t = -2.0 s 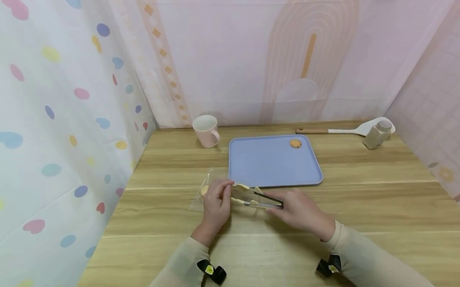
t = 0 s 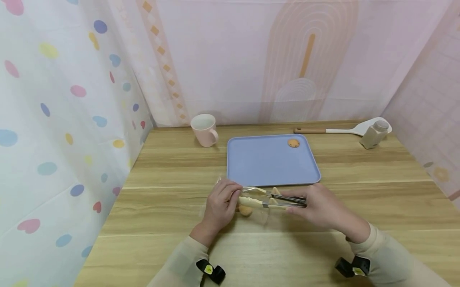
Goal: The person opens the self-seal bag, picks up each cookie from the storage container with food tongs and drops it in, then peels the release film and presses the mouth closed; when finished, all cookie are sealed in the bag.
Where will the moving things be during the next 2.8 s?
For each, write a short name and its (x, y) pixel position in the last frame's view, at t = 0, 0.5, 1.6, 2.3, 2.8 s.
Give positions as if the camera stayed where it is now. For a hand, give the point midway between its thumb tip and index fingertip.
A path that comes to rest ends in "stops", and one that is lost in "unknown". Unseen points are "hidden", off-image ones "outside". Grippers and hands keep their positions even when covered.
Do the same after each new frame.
yellow-tipped metal food tongs: (270, 201) (281, 199) (331, 156) (313, 157) (307, 161)
right hand: (272, 202) (286, 200) (332, 163) (313, 162) (307, 166)

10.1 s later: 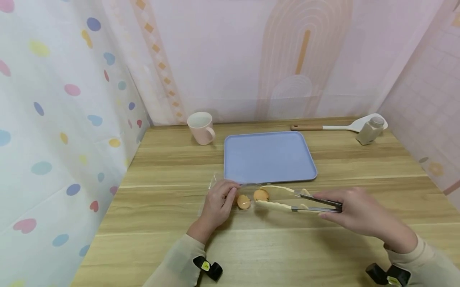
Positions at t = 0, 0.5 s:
yellow-tipped metal food tongs: (296, 203) (270, 197)
small golden-brown cookie: (261, 195) (241, 196)
right hand: (303, 204) (277, 197)

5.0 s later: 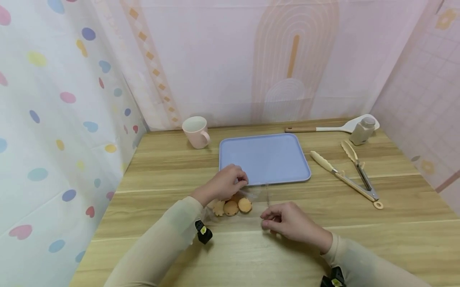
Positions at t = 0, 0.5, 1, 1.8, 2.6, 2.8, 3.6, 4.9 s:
clear self-seal cookie bag: (239, 204) (238, 197) (242, 199) (236, 202) (237, 194) (240, 194) (244, 196) (251, 219)
small golden-brown cookie: (244, 205) (245, 195) (251, 199) (246, 196) (243, 189) (247, 189) (253, 192) hidden
left hand: (237, 182) (224, 173) (217, 178) (216, 182) (205, 180) (207, 183) (212, 188) (221, 187)
right hand: (251, 220) (255, 198) (257, 185) (242, 187) (245, 176) (248, 175) (251, 175) (220, 188)

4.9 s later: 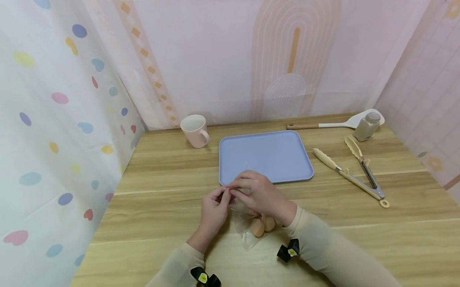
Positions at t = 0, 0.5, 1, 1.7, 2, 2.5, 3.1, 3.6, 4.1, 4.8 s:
right hand: (220, 190) (218, 189) (217, 190) (218, 191) (219, 190) (219, 190) (219, 191) (220, 190) (221, 187) (226, 182)

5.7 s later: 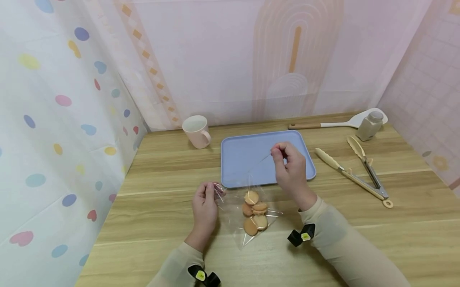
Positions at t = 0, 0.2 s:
right hand: (263, 151) (271, 146)

